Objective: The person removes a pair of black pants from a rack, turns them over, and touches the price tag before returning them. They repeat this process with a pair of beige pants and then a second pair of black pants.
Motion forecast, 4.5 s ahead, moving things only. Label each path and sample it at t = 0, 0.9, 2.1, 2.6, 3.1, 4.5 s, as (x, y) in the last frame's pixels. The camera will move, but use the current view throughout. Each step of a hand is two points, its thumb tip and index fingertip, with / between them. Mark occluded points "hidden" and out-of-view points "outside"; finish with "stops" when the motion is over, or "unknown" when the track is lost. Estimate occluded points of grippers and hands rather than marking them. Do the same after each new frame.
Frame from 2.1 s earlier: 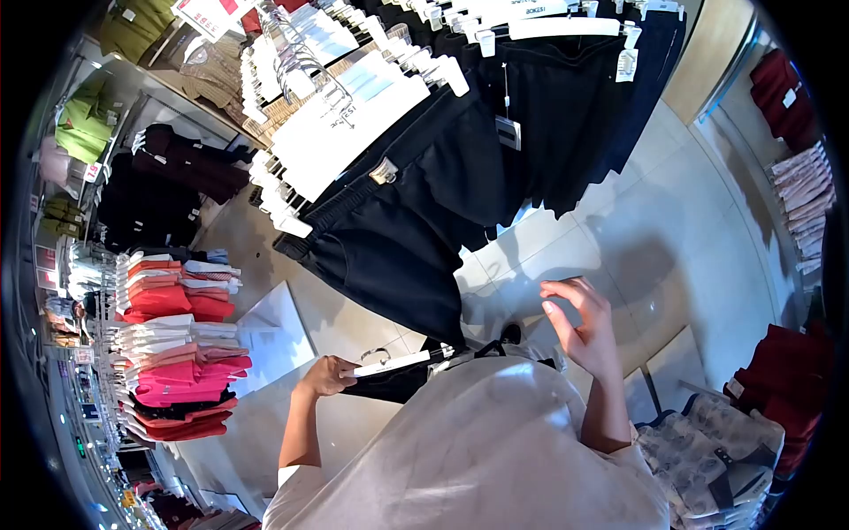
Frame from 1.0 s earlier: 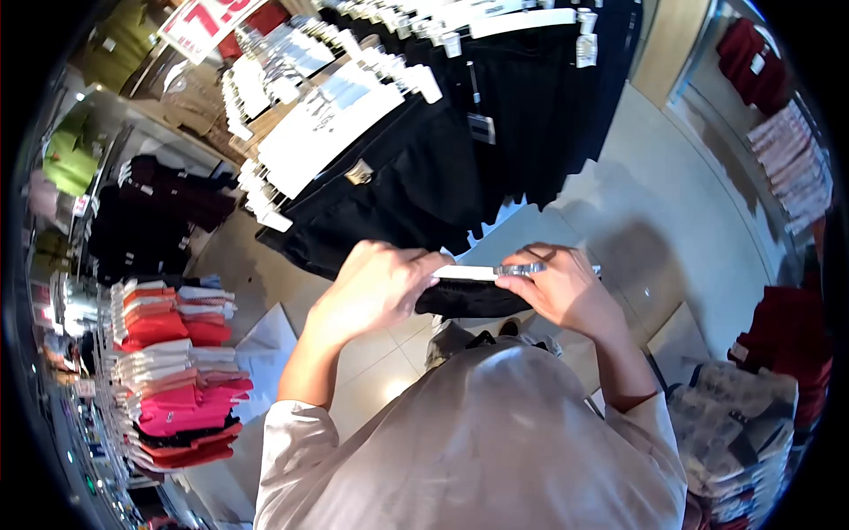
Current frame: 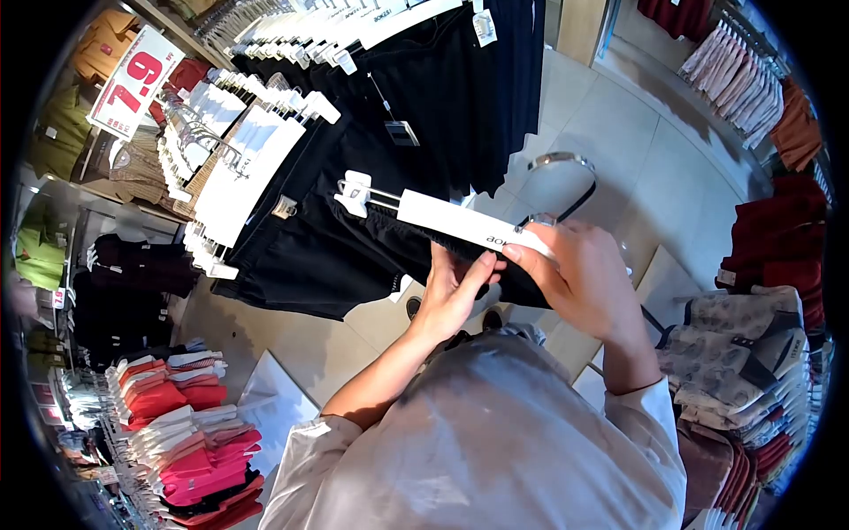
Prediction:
black shorts on a white clip hanger: (471, 254) (490, 249) (491, 262) (489, 265) (487, 264) (512, 272)
left hand: (490, 251)/(467, 229) (486, 273)/(481, 245) (492, 290)/(491, 270) (488, 289)/(491, 290) (488, 287)/(493, 288) (485, 296)/(501, 243)
right hand: (518, 248)/(532, 247) (534, 225)/(542, 228) (547, 259)/(544, 253) (530, 253)/(541, 247) (534, 253)/(543, 248) (530, 284)/(539, 267)

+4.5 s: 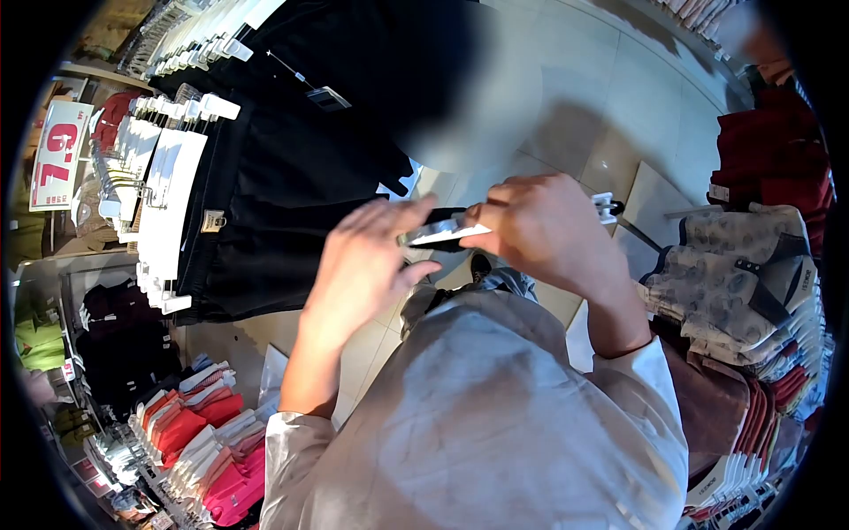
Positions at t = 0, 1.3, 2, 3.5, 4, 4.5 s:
black shorts on a white clip hanger: (454, 236) (485, 249) (453, 260) (413, 223) (534, 171) (547, 102)
left hand: (430, 268)/(432, 203) (417, 295)/(412, 288) (412, 297)/(407, 293) (370, 237)/(345, 197) (329, 225)/(339, 212) (455, 249)/(454, 230)
right hand: (478, 246)/(486, 223) (544, 187)/(548, 153) (520, 207)/(526, 175) (404, 220)/(407, 179) (556, 14)/(581, 19) unknown

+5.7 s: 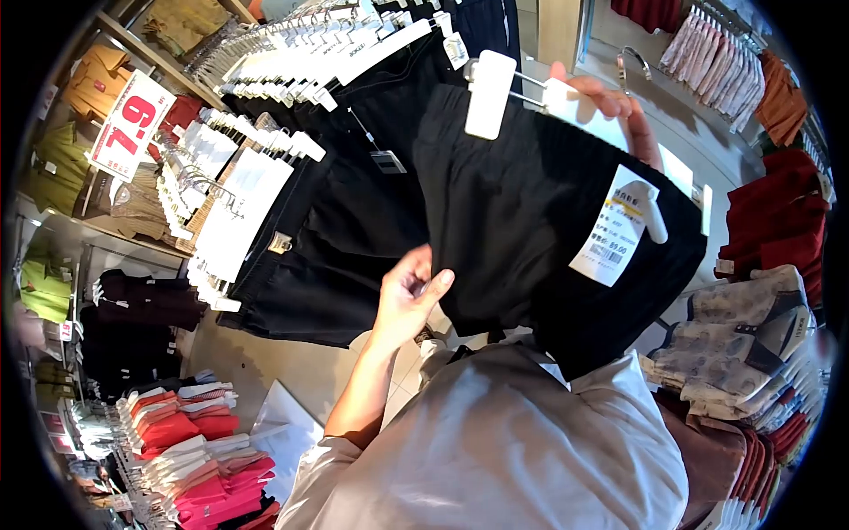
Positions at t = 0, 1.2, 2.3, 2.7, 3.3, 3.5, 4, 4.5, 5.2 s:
black shorts on a white clip hanger: (550, 232) (544, 255) (510, 286) (507, 282) (567, 280) (563, 275) (569, 274) (578, 278) (563, 282)
left hand: (451, 273)/(446, 260) (420, 280)/(442, 281) (395, 282)/(428, 257) (393, 265)/(419, 246) (529, 329)/(507, 305) (515, 309)/(509, 302) (492, 311)/(488, 320) (485, 314)/(472, 318) (467, 310)/(466, 319)
right hand: (636, 111)/(633, 122) (632, 132)/(630, 155) (577, 163)/(574, 185) (570, 169)/(558, 182) (529, 152)/(519, 156) (541, 151)/(530, 152) (557, 147)/(544, 149) (569, 138)/(553, 146) (570, 151)/(553, 158)

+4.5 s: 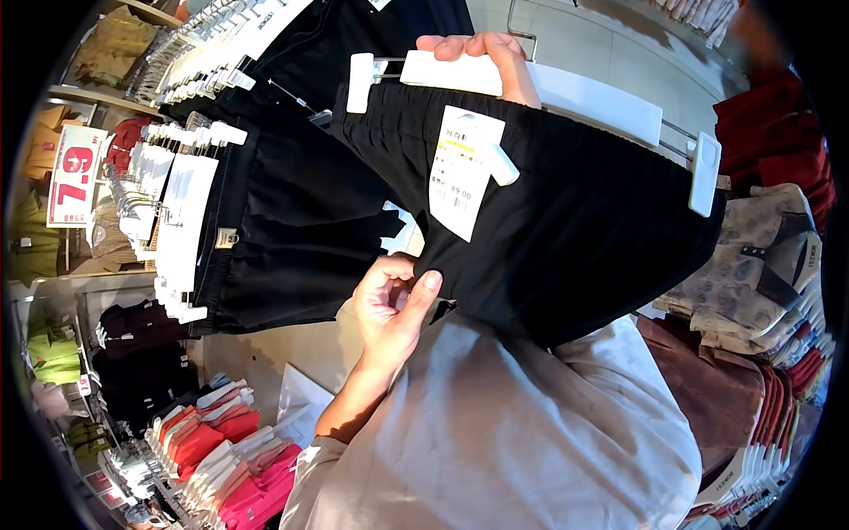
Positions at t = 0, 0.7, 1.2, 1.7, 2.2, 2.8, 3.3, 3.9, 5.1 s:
black shorts on a white clip hanger: (537, 212) (519, 220) (518, 217) (520, 210) (510, 220) (511, 217) (511, 211) (560, 184) (599, 162)
left hand: (433, 272)/(419, 279) (407, 272)/(409, 282) (430, 274)/(420, 278) (435, 259)/(429, 248) (471, 252)/(455, 233) (447, 250)/(439, 252) (451, 245)/(453, 245) (513, 303)/(494, 272) (545, 343)/(550, 326)
right hand: (491, 38)/(471, 53) (498, 56)/(480, 69) (490, 63)/(469, 75) (478, 56)/(463, 77) (450, 74)/(432, 85) (461, 68)/(448, 87) (455, 73)/(436, 85) (477, 25)/(472, 35) outside

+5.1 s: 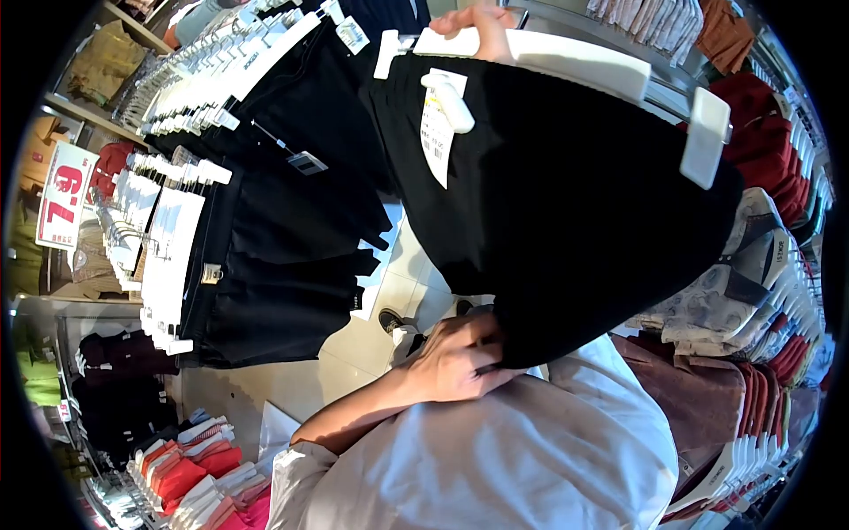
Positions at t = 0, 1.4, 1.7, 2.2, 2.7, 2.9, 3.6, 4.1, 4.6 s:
black shorts on a white clip hanger: (550, 199) (521, 219) (508, 210) (503, 211) (507, 217) (507, 218) (495, 210) (482, 219) (479, 214)
left hand: (513, 365)/(515, 349) (528, 361)/(527, 356) (523, 355)/(527, 347) (470, 276)/(469, 248) (494, 297)/(467, 229) (492, 296)/(466, 226) (451, 259)/(452, 242) (399, 262)/(402, 275) (391, 255)/(387, 260)
right hand: (481, 19)/(477, 29) (510, 54)/(493, 65) (500, 57)/(489, 67) (509, 68)/(498, 65) (513, 71)/(502, 68) (511, 72)/(499, 70) (502, 72)/(489, 71) (492, 72)/(481, 74) (490, 77)/(478, 80)

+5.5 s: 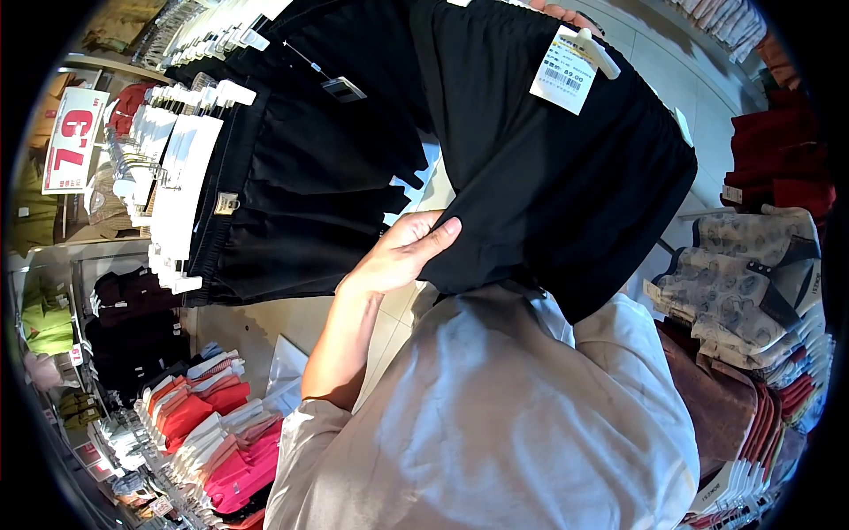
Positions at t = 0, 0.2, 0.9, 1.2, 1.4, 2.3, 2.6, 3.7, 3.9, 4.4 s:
black shorts on a white clip hanger: (550, 159) (552, 159) (555, 165) (553, 159) (547, 167) (210, 358) (170, 361) (153, 285) (158, 270) (158, 252)
left hand: (460, 220)/(470, 239) (459, 222)/(475, 235) (458, 222)/(481, 221) (453, 223)/(473, 225) (451, 229)/(447, 226) (211, 394)/(207, 354) (173, 393)/(171, 382) (141, 274)/(142, 268) (146, 249)/(146, 245) (141, 203)/(145, 200)
right hand: (580, 14)/(568, 16) (581, 15)/(570, 19) (584, 15)/(575, 20) (577, 12)/(567, 18) (565, 9)/(559, 18) (205, 312)/(186, 307) (183, 379)/(166, 363) (180, 353)/(164, 341) (185, 342)/(168, 332) (191, 341)/(176, 330)

